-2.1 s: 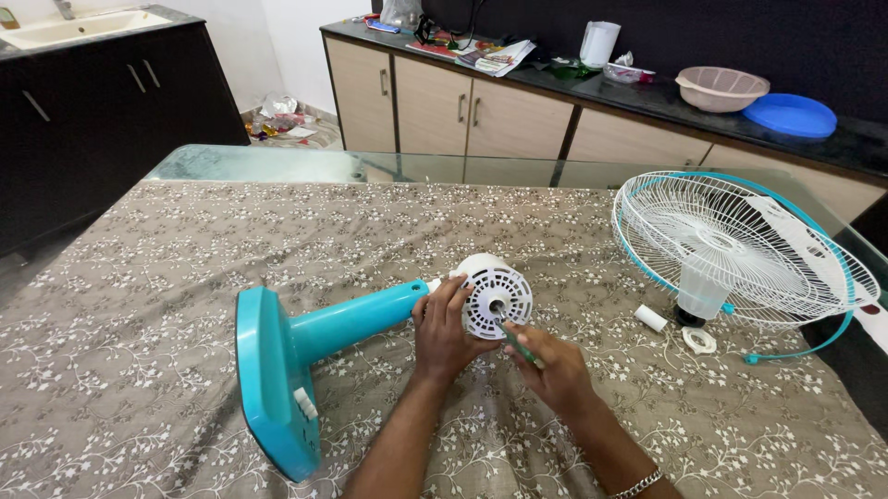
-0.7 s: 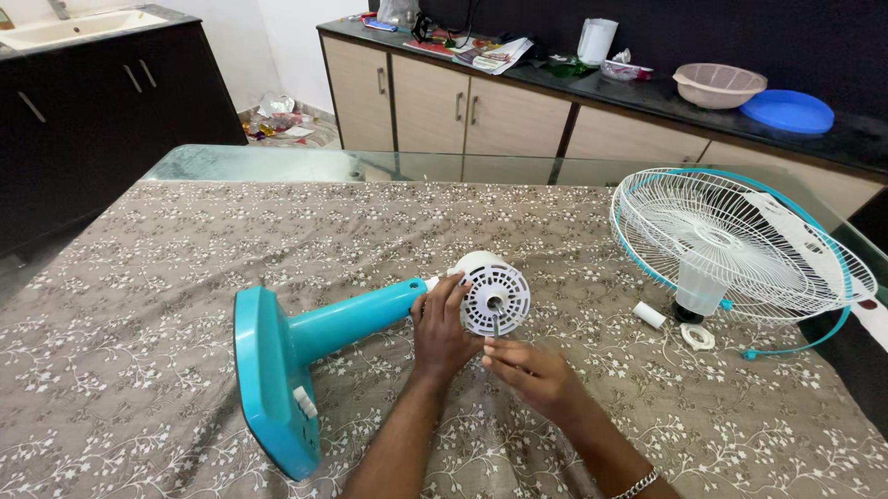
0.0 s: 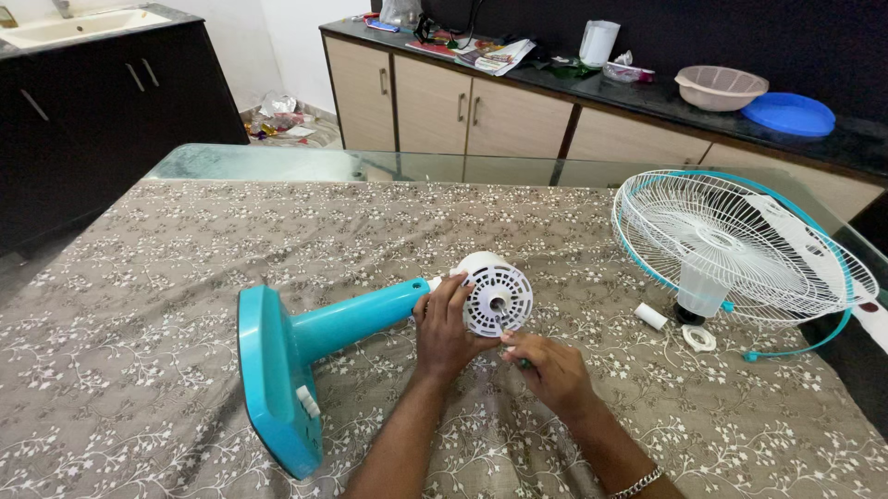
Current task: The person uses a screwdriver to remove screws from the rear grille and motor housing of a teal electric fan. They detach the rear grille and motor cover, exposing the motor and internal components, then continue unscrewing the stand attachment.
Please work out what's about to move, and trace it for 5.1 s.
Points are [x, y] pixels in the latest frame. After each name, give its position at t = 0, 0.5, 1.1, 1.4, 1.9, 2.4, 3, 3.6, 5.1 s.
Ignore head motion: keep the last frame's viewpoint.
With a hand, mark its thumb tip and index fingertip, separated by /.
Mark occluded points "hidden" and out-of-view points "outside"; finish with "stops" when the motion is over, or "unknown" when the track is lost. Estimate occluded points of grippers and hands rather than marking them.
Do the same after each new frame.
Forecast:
green-handled screwdriver: [511, 345] [514, 340] [511, 339] [504, 331] [501, 333] [503, 330] [509, 327] [509, 333] [511, 335]
right hand: [508, 355]/[513, 347] [512, 354]/[508, 345] [509, 352]/[500, 344] [511, 347]/[506, 336] [504, 350]/[495, 343] [502, 358]/[494, 349] [515, 347]/[510, 334] stops

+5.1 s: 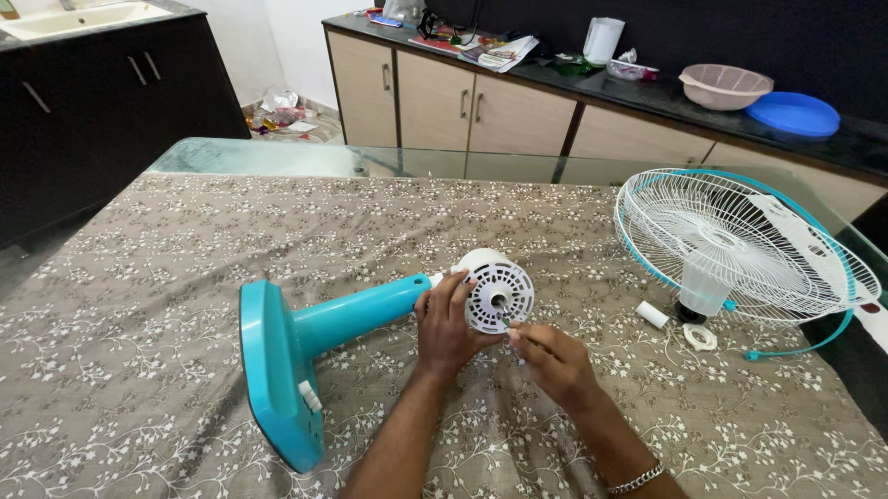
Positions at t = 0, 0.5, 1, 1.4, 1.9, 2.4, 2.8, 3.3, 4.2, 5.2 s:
green-handled screwdriver: [513, 330] [505, 329] [516, 334] [505, 329] [508, 328] [513, 332] [499, 330] [502, 327] [511, 322] [545, 309]
right hand: [517, 341]/[508, 330] [515, 348]/[506, 336] [510, 357]/[522, 340] [518, 350]/[507, 339] [506, 346]/[505, 329] [513, 354]/[500, 337] [504, 357]/[492, 347] [511, 344]/[499, 337] [517, 336]/[514, 330] [518, 302]/[525, 306]

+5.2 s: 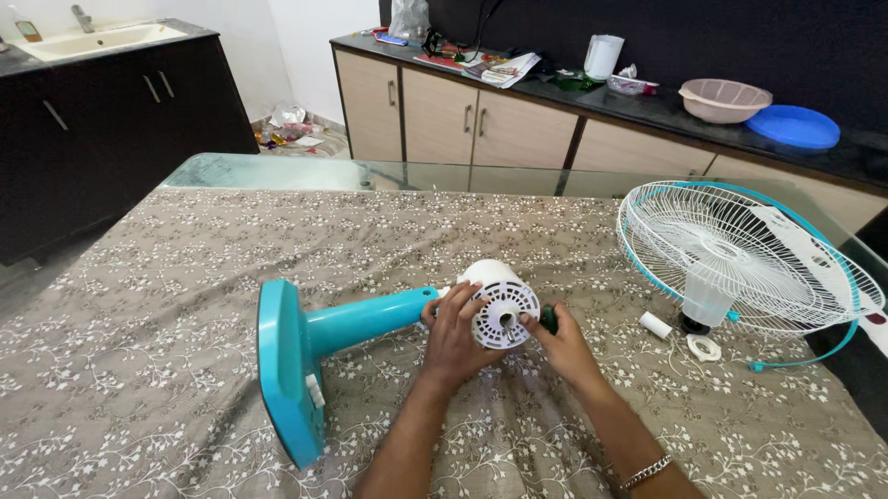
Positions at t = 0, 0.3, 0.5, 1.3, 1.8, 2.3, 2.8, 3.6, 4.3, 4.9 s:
teal fan stand with motor: [354, 323] [357, 311] [357, 313] [359, 313] [357, 314] [358, 314] [360, 312] stops
green-handled screwdriver: [548, 320] [545, 320] [541, 323] [544, 275] [528, 280] [529, 275] [554, 303] [539, 324] [531, 321] [542, 324]
round white perforated motor cover: [505, 313] [502, 317] [501, 321] [509, 329] [509, 331] [508, 329] [511, 334] [502, 317] [498, 309] [501, 334]
left hand: [509, 345]/[484, 299] [498, 357]/[475, 287] [494, 357]/[483, 287] [507, 328]/[504, 301] [507, 324]/[504, 304] [508, 332]/[503, 299] [510, 344]/[508, 321] [496, 301]/[484, 309] [489, 281]/[481, 291] [496, 309]/[488, 312]
right hand: [521, 314]/[529, 317] [521, 320]/[526, 319] [519, 323]/[525, 322] [561, 244]/[552, 253] [529, 253]/[522, 252] [530, 266]/[525, 255] [575, 270]/[563, 275] [513, 332]/[518, 323] [521, 307]/[510, 306] [522, 318]/[518, 316]

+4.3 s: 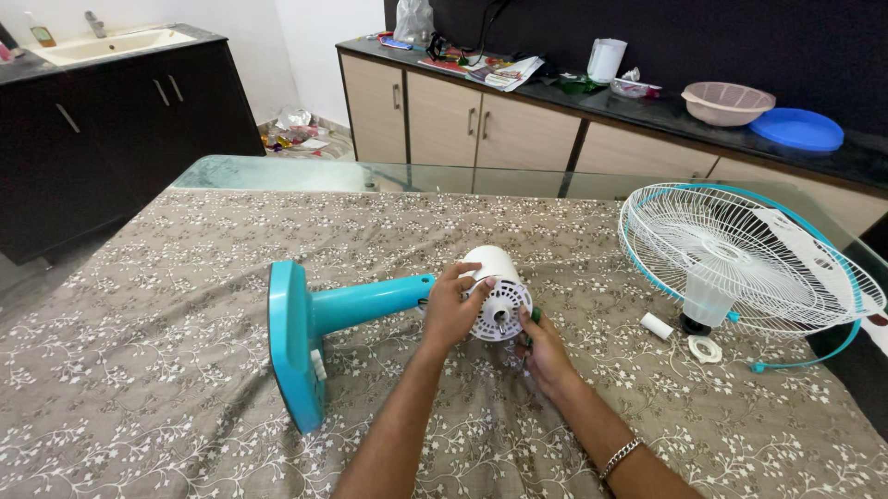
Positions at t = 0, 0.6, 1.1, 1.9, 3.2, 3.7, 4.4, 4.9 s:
green-handled screwdriver: [533, 323] [544, 325] [568, 311] [540, 331] [547, 330] [622, 312] [633, 317] [624, 309]
round white perforated motor cover: [499, 310] [503, 335] [525, 316] [498, 296] [501, 303] [499, 304] [507, 300] [565, 310]
left hand: [491, 282]/[483, 293] [498, 311]/[490, 313] [504, 330]/[497, 322] [494, 314]/[493, 304] [499, 323]/[490, 312] [495, 323]/[489, 314] [499, 319]/[495, 308] [523, 318]/[541, 305]
right hand: [523, 308]/[512, 307] [524, 319]/[520, 317] [549, 300]/[540, 305] [514, 321]/[519, 312] [527, 329]/[535, 322] [602, 314]/[607, 318] [607, 308]/[611, 318] [594, 305]/[590, 292]

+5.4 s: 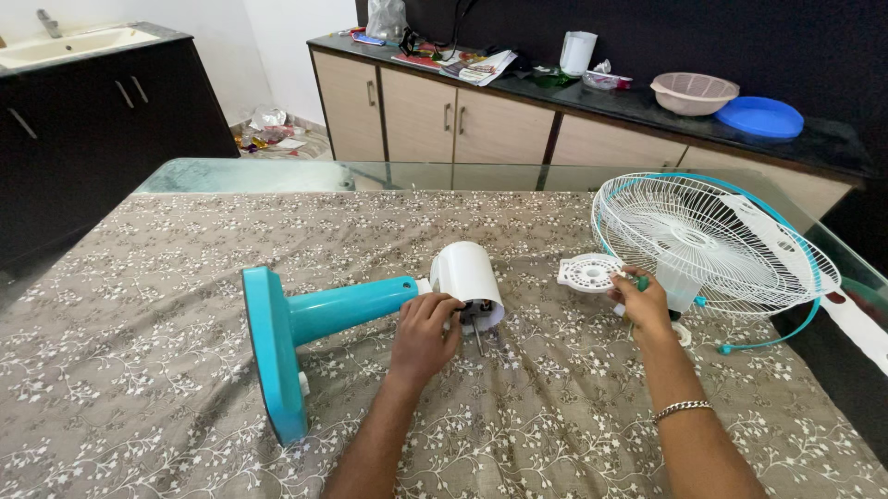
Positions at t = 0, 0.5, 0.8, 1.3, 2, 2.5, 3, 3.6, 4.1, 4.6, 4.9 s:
teal fan stand with motor: [337, 308] [337, 308] [337, 308] [335, 307] [335, 306] [336, 295] [326, 284] [327, 280] [323, 281] [322, 284] [332, 290]
green-handled screwdriver: [640, 284] [617, 289] [570, 286] [544, 321] hidden hidden hidden hidden hidden [547, 337] [547, 337]
white cylindrical motor housing: [466, 276] [466, 276] [466, 276] [466, 276] [464, 285] [475, 303] [465, 312] [467, 318] [460, 321] [502, 283] [544, 231]
left hand: [456, 317]/[458, 304] [425, 310]/[414, 303] [404, 314]/[412, 322] [393, 291]/[385, 295] [391, 283]/[388, 290] [395, 282]/[414, 283] [376, 276]/[403, 280] [380, 275]/[404, 280] [373, 272]/[394, 276] [371, 275]/[393, 275] [385, 276]/[396, 275]
right hand: [613, 274]/[621, 268] [591, 284]/[602, 283] [559, 290]/[563, 275] [533, 326]/[534, 302] [509, 291]/[519, 286] [502, 276]/[477, 291] [495, 294]/[497, 262] [493, 312]/[489, 289] [478, 353]/[480, 289] [528, 307]/[517, 255] [559, 267]/[579, 205]

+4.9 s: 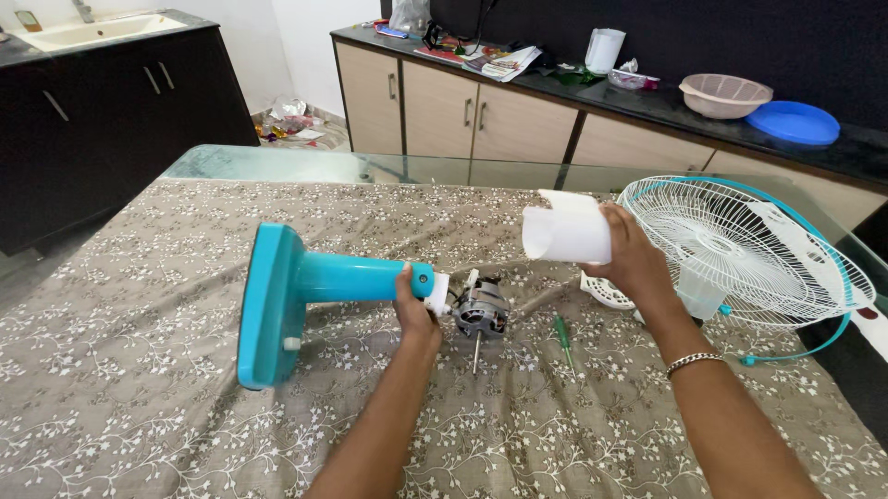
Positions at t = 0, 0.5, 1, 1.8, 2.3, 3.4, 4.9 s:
teal fan stand with motor: [352, 279] [364, 281] [367, 280] [367, 280] [366, 280] [362, 284] [381, 255]
green-handled screwdriver: [563, 340] [563, 340] [563, 340] [563, 340] [563, 340] [564, 349] [529, 285]
white cylindrical motor housing: [568, 230] [689, 190] [698, 225] [694, 224] [699, 232] stops
left hand: [404, 267]/[414, 268] [417, 268]/[419, 273] [422, 272]/[424, 274] [428, 282]/[424, 277] [435, 285]/[425, 282] [417, 289]/[411, 286] [447, 276]/[436, 263]
right hand: [580, 267]/[604, 205] [678, 236]/[736, 175] [692, 258]/[740, 214] [690, 228]/[738, 214] [546, 294]/[546, 288] [534, 329]/[545, 314] [512, 299]/[502, 279]

